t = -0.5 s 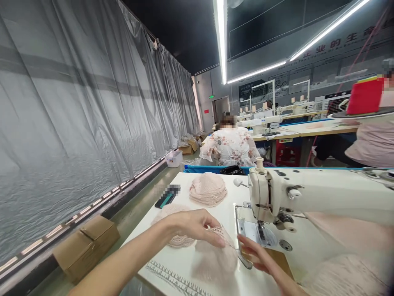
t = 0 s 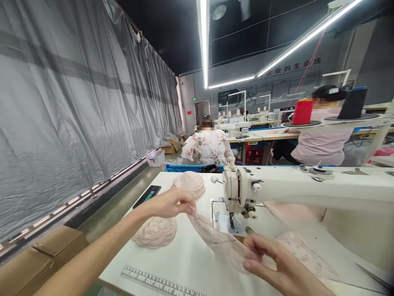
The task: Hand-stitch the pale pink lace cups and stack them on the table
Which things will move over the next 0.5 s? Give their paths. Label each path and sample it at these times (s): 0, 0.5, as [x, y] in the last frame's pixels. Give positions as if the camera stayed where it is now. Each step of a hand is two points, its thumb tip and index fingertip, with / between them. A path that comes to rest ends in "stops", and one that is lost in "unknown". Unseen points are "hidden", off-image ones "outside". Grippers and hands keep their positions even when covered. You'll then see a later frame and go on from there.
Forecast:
pale pink lace cup with sheer mesh: [220, 242] [224, 269]
left hand: [197, 215]/[192, 218] outside
right hand: [240, 257]/[251, 264] [257, 279]/[247, 279]

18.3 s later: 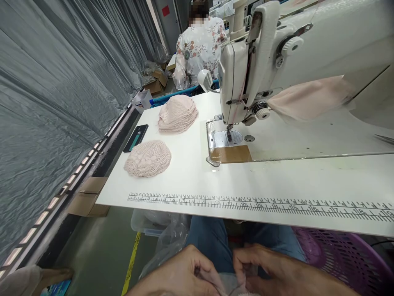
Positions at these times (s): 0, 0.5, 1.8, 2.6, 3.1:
pale pink lace cup with sheer mesh: [231, 286] [226, 288] [203, 278] [206, 279] [209, 284]
left hand: outside/[226, 295] outside outside/[203, 284] [196, 287]/[200, 278] [204, 293]/[206, 287]
right hand: [250, 283]/[242, 287] outside outside/[203, 254] outside outside

